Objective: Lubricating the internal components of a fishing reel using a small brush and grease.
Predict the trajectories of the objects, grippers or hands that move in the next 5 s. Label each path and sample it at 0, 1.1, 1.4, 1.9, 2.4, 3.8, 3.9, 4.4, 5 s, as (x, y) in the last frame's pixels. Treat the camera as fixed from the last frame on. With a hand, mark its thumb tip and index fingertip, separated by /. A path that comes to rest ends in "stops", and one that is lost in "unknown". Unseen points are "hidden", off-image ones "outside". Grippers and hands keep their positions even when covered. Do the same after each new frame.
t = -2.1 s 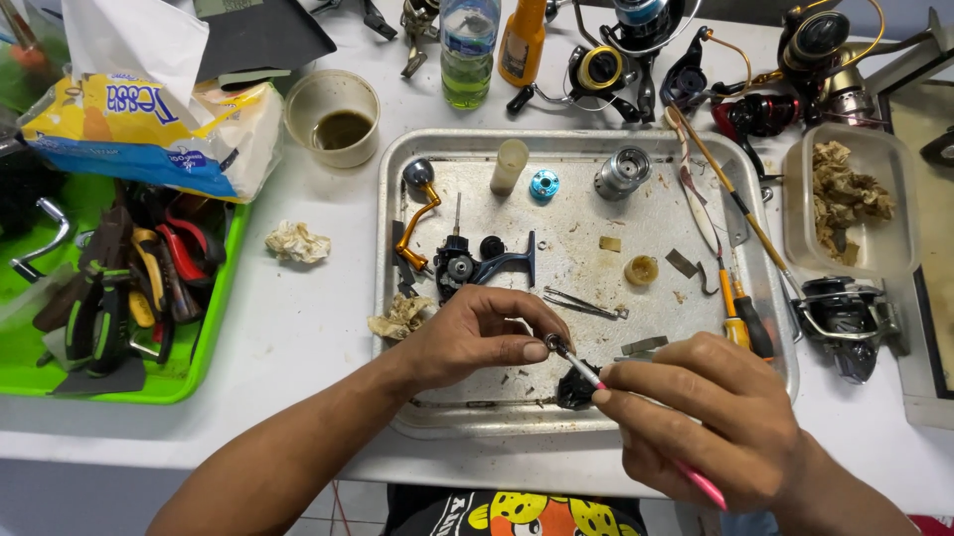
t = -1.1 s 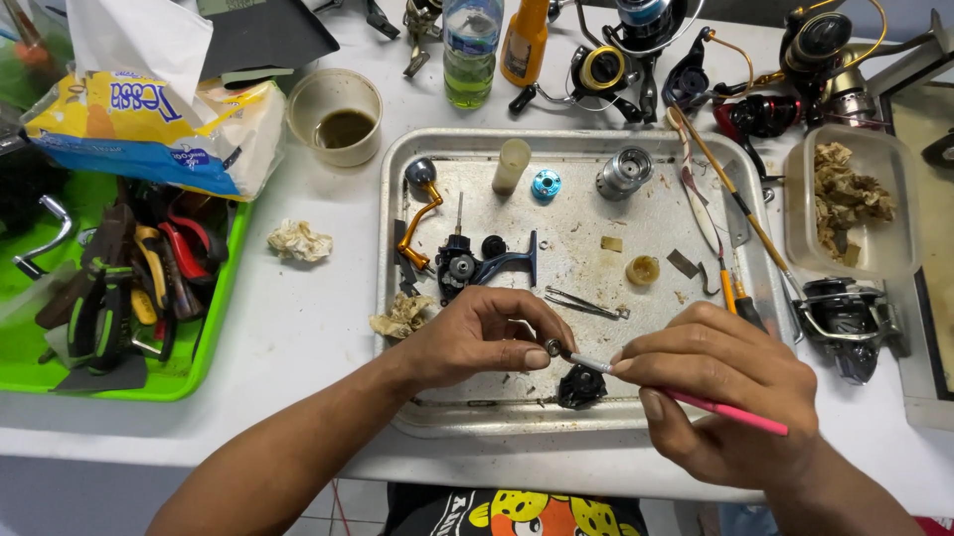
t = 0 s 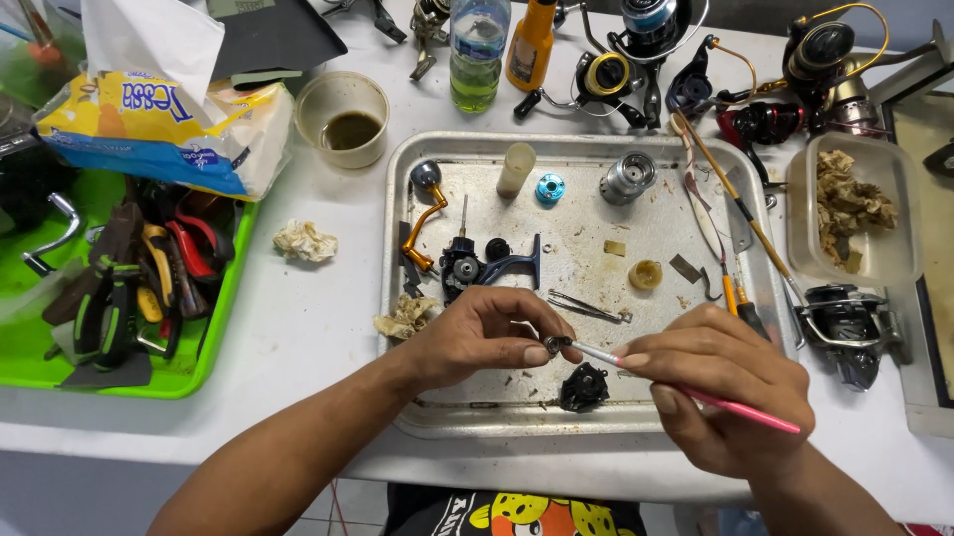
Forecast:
small pink-handled brush: (675, 387) (659, 427) (648, 432) (656, 427) (627, 443) (690, 276) (689, 276) (695, 276) (676, 398)
right hand: (656, 380)/(637, 361) (631, 414)/(617, 389) (618, 412)/(607, 391) (630, 420)/(616, 386) (612, 435)/(601, 407) (675, 280)/(673, 271) (675, 283)/(671, 271) (678, 283)/(676, 271) (658, 388)/(643, 370)

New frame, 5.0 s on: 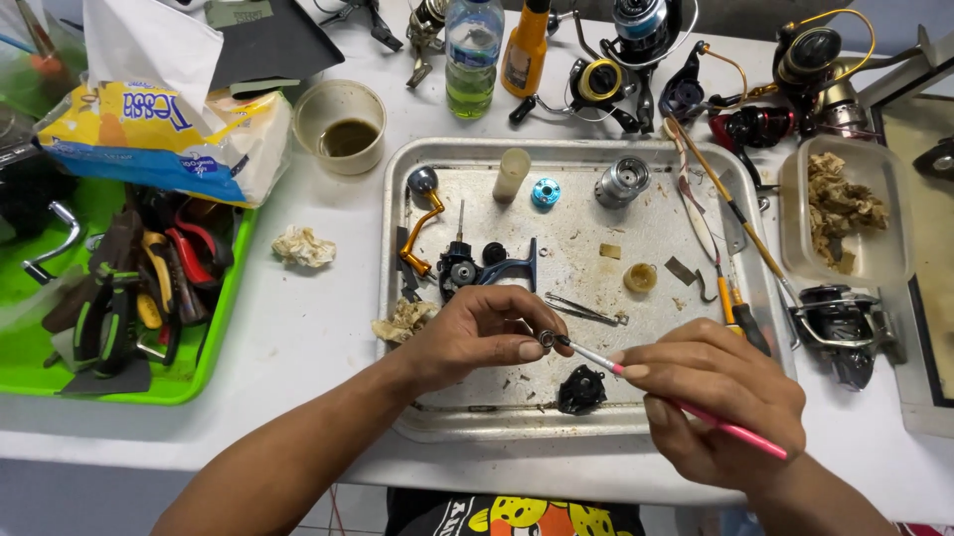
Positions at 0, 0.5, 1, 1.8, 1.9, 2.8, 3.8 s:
small pink-handled brush: (669, 398) (662, 391) (655, 405) (652, 406) (653, 406) (642, 415) (661, 402)
right hand: (651, 388)/(636, 370) (640, 384)/(625, 364) (629, 401)/(619, 378) (639, 398)/(622, 379) (640, 397)/(621, 381) (622, 407)/(605, 385) (632, 398)/(616, 381)

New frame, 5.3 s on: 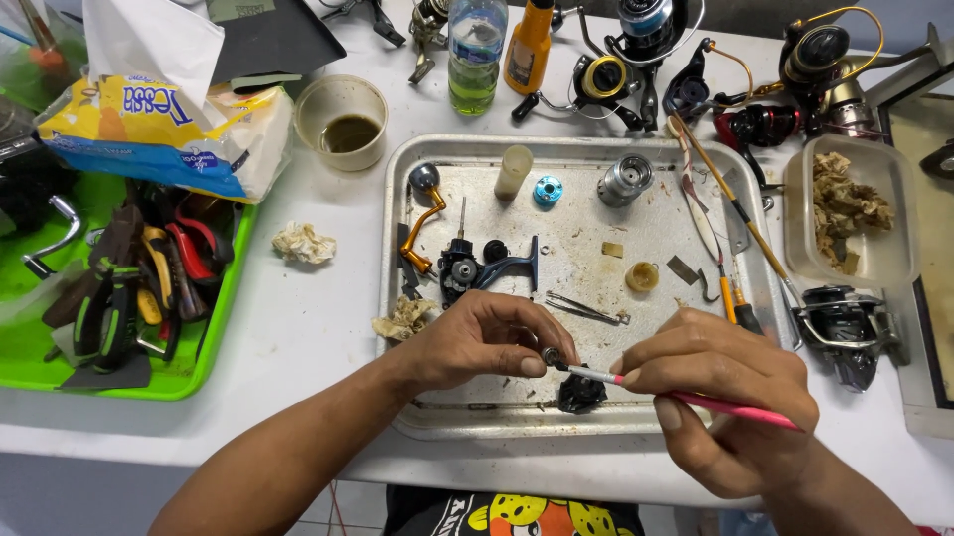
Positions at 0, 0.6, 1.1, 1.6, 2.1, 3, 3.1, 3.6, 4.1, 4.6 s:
small pink-handled brush: (675, 395) (680, 392) (668, 407) (671, 426) (656, 429) (588, 360) (589, 359) (590, 371) (710, 339) (695, 257)
small metal ball bearing: (550, 357) (552, 358) (554, 361) (549, 354) (550, 356) (540, 356) (540, 357) (541, 354) (530, 351) (521, 344)
left hand: (544, 371)/(563, 357) (546, 374)/(568, 352) (547, 374)/(569, 355) (545, 369)/(563, 351) (546, 373)/(563, 349) (547, 375)/(559, 353) (545, 373)/(553, 354) (539, 364)/(550, 344) (519, 360)/(539, 349) (512, 352)/(531, 345)
right hand: (660, 396)/(627, 380) (659, 384)/(637, 373) (640, 399)/(620, 382) (640, 415)/(624, 392) (631, 413)/(617, 391) (565, 386)/(548, 357) (565, 384)/(550, 360) (571, 392)/(550, 376) (688, 346)/(667, 319) (685, 254)/(685, 254)

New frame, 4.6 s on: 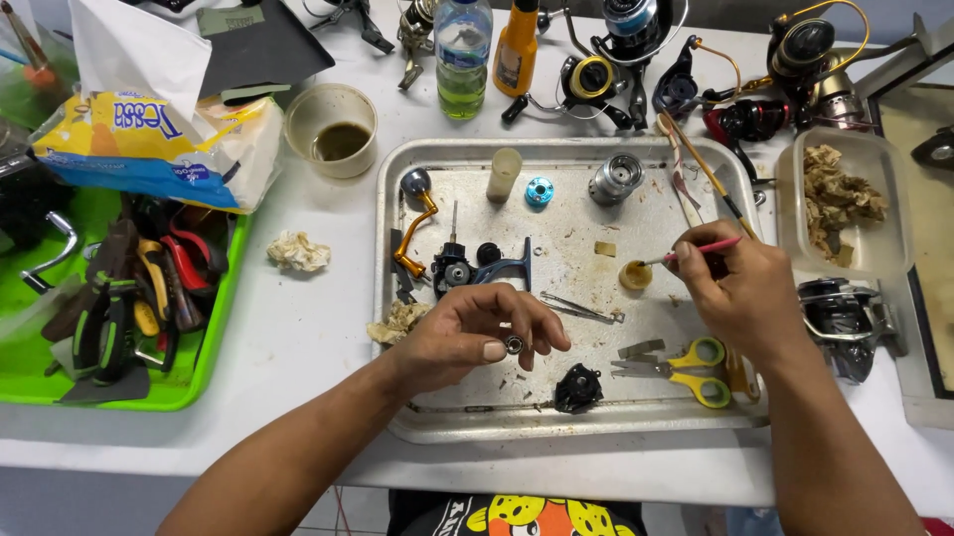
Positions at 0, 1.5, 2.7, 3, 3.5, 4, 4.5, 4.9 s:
small pink-handled brush: (689, 253) (675, 263) (638, 358) (639, 360) (641, 369) (634, 381) (636, 391) (641, 392)
left hand: (503, 353)/(523, 345) (507, 356)/(527, 348) (516, 356)/(532, 345) stops
right hand: (679, 250)/(679, 250) (662, 265)/(666, 262) (637, 360)/(608, 351) (634, 364)/(606, 352) (633, 370)/(608, 359) (629, 386)/(601, 372) (630, 400)/(600, 386) (641, 400)/(611, 386)

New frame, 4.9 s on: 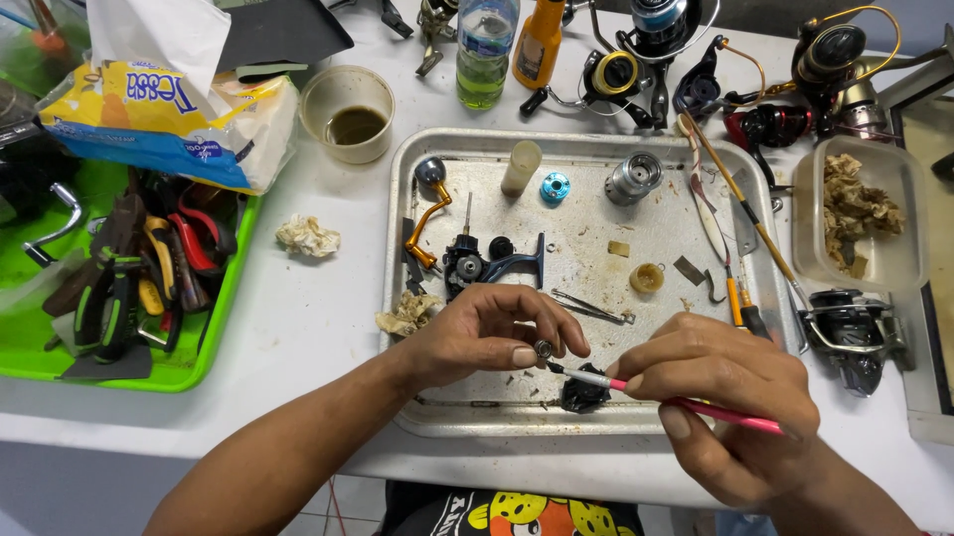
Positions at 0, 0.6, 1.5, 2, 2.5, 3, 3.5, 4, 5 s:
small pink-handled brush: (665, 398) (661, 388) (673, 393) (677, 369) (668, 373) (668, 374) (659, 389) (659, 387) (667, 392)
small metal ball bearing: (543, 350) (539, 350) (546, 361) (549, 365) (552, 370) (552, 372) (546, 363) stops
left hand: (536, 358)/(548, 346) (531, 356)/(548, 347) (539, 369)/(552, 357) (542, 373)/(554, 360) (544, 380)/(555, 371) (544, 379)/(558, 371) (538, 368)/(556, 363) (536, 364)/(550, 360) (536, 363)/(551, 357)
right hand: (666, 406)/(633, 390) (656, 397)/(622, 380) (668, 394)/(636, 383) (675, 368)/(640, 364) (666, 373)/(629, 370) (663, 374)/(630, 368) (655, 394)/(628, 372) (652, 388)/(626, 374) (658, 382)/(629, 376)

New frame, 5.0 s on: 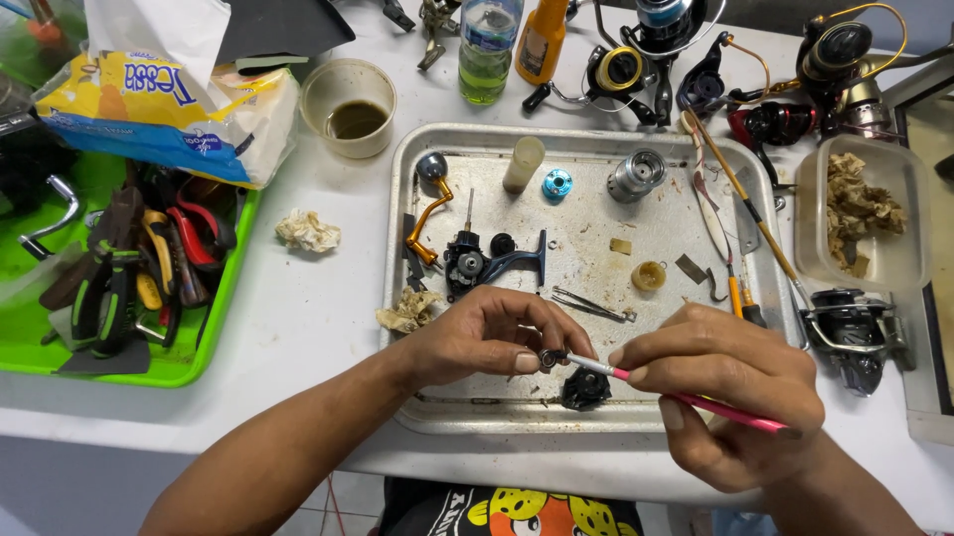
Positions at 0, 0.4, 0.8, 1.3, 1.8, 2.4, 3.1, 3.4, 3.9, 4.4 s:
small pink-handled brush: (671, 393) (661, 414) (658, 425) (672, 403) (714, 250) (690, 257) (756, 333) (682, 380) (670, 378) (668, 398)
small metal ball bearing: (547, 357) (550, 356) (552, 353) (551, 355) (542, 338) (542, 340) (544, 334) (547, 338) stops
left hand: (538, 362)/(553, 356) (542, 360)/(555, 355) (543, 359)/(559, 351) (544, 362)/(560, 354) (533, 347)/(552, 340) (532, 347)/(551, 340) (532, 343)/(551, 337) (542, 346)/(554, 334) stops
right hand: (662, 382)/(633, 376) (650, 410)/(626, 392) (646, 426)/(624, 395) (651, 396)/(639, 378) (705, 251)/(701, 250) (679, 262)/(678, 259) (750, 337)/(731, 327) (672, 377)/(654, 363) (663, 380)/(643, 362) (652, 394)/(637, 373)

